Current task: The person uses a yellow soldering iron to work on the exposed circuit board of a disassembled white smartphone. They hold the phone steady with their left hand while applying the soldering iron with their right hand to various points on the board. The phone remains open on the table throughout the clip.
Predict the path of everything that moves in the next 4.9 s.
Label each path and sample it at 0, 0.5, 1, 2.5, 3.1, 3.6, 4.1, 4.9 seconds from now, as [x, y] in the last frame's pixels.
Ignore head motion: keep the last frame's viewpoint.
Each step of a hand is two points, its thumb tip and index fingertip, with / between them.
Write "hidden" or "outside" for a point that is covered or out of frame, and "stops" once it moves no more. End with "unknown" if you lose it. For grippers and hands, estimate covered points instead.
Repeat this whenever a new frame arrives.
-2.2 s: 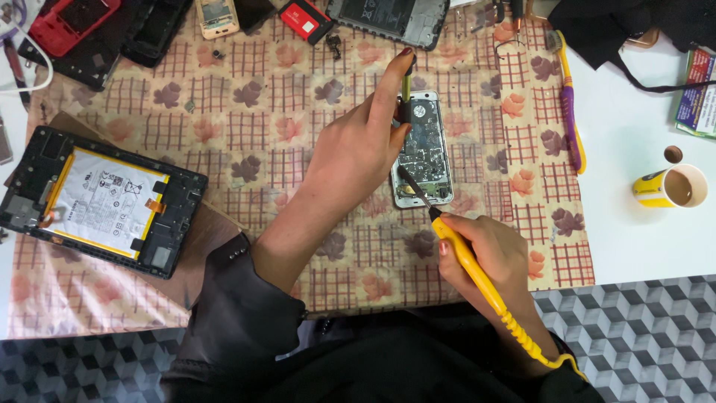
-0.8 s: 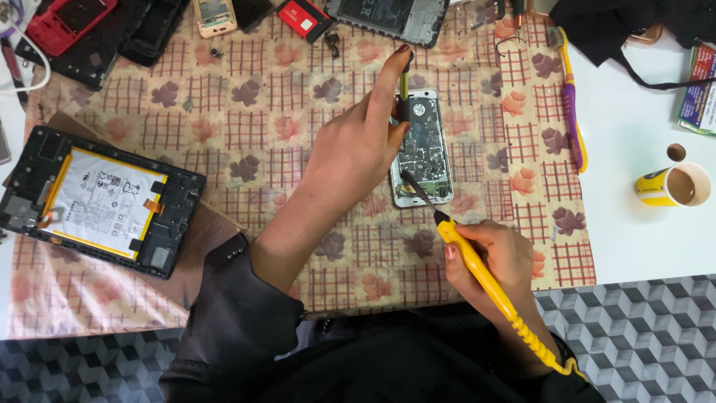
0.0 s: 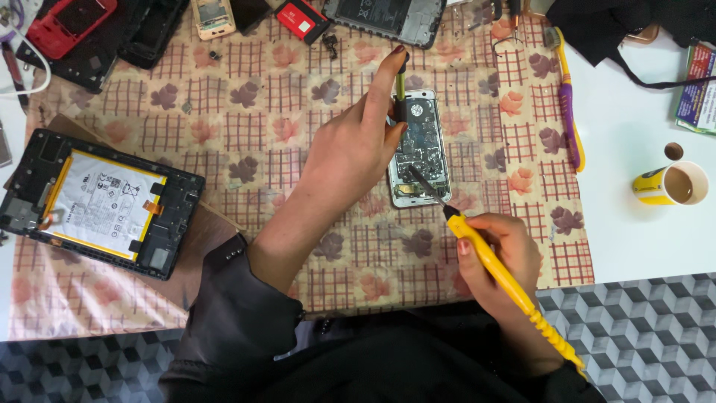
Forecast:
yellow soldering iron: [488, 257] [482, 259] [465, 266] [463, 267] [463, 267] [463, 268] [467, 256] [467, 259]
right hand: [460, 239]/[477, 220] [454, 240]/[475, 221] [443, 245]/[457, 233] [445, 247]/[456, 236] [447, 250]/[452, 240] [447, 248]/[454, 241] [446, 242]/[453, 222] [439, 243]/[452, 222]

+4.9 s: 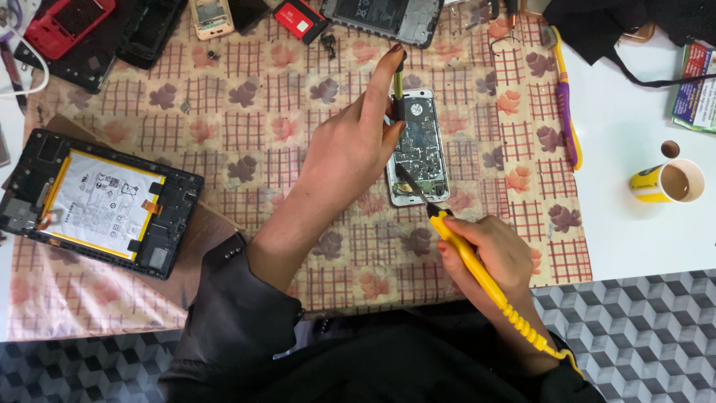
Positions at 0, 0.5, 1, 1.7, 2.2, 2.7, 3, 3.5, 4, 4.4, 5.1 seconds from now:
yellow soldering iron: [467, 257] [469, 257] [482, 255] [481, 252] [480, 252] [479, 253] [480, 252] [482, 253] [480, 252] [481, 252] [475, 254]
right hand: [439, 242]/[451, 220] [442, 241]/[456, 221] [456, 231]/[467, 217] [452, 233]/[462, 214] stops

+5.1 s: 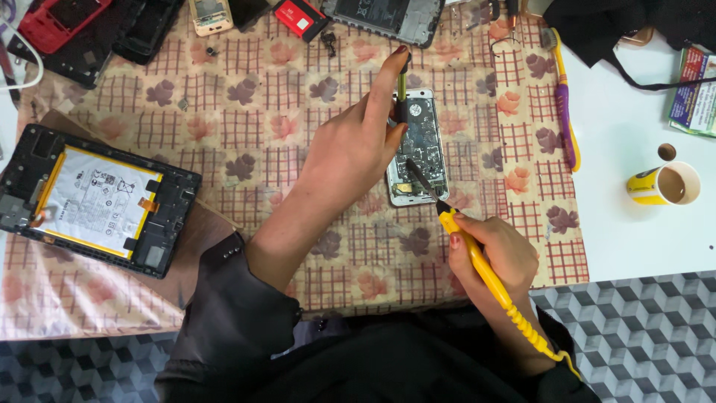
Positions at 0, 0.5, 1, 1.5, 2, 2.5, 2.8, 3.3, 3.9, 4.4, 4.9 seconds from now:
left hand: [402, 130]/[392, 54] [404, 126]/[393, 49] [401, 127]/[391, 51] [404, 128]/[393, 52] [402, 131]/[393, 53] [402, 133]/[391, 59] [401, 134]/[395, 63] [405, 137]/[400, 66] stops

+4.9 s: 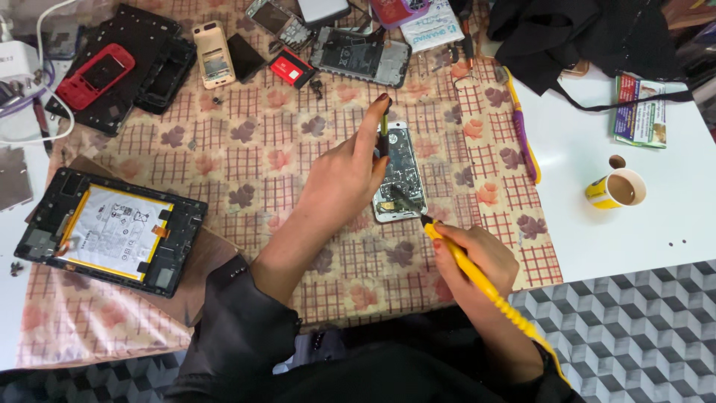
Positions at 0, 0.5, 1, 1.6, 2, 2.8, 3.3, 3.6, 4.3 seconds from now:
right hand: [436, 239]/[442, 225] [430, 243]/[433, 229] [428, 244]/[431, 232] [427, 245]/[433, 232] [430, 239]/[433, 228] [441, 225]/[443, 221] stops

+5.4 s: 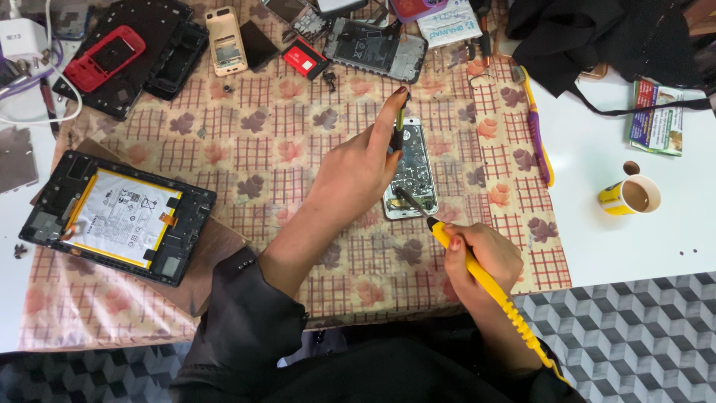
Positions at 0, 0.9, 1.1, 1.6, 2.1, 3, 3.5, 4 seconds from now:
yellow soldering iron: [471, 263] [471, 262] [473, 262] [480, 263] [479, 265] [487, 262] [482, 262] [482, 258]
right hand: [452, 232]/[453, 231] [454, 232]/[453, 233] [456, 231]/[454, 230] [459, 232]/[459, 229] [462, 231]/[459, 232] [471, 228]/[466, 229] stops

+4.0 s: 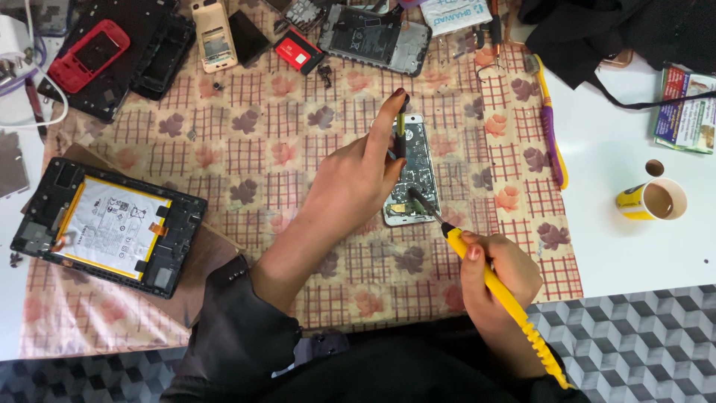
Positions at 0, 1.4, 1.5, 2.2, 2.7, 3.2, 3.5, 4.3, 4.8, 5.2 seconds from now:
yellow soldering iron: [487, 273] [486, 277] [487, 277] [482, 273] [480, 273] [561, 241] [569, 200] [546, 208] [538, 220] [550, 202]
green and black screwdriver: [401, 134] [398, 135] [399, 136] [398, 135] [396, 136] [399, 134] [395, 126] stops
left hand: [399, 164]/[391, 94] [400, 165]/[386, 95] [401, 165]/[388, 96] [400, 167]/[389, 96] [399, 167]/[389, 96] [398, 167]/[395, 96] [401, 160]/[383, 85] [397, 157]/[370, 83] [398, 160]/[374, 85] [401, 159]/[376, 83]
right hand: [470, 239]/[470, 243] [470, 243]/[470, 245] [471, 242]/[473, 243] [469, 240]/[475, 250] [467, 239]/[473, 246] [518, 211]/[514, 195] [506, 198]/[510, 169] [499, 180]/[503, 187] [499, 189]/[502, 194] [513, 174]/[511, 183]

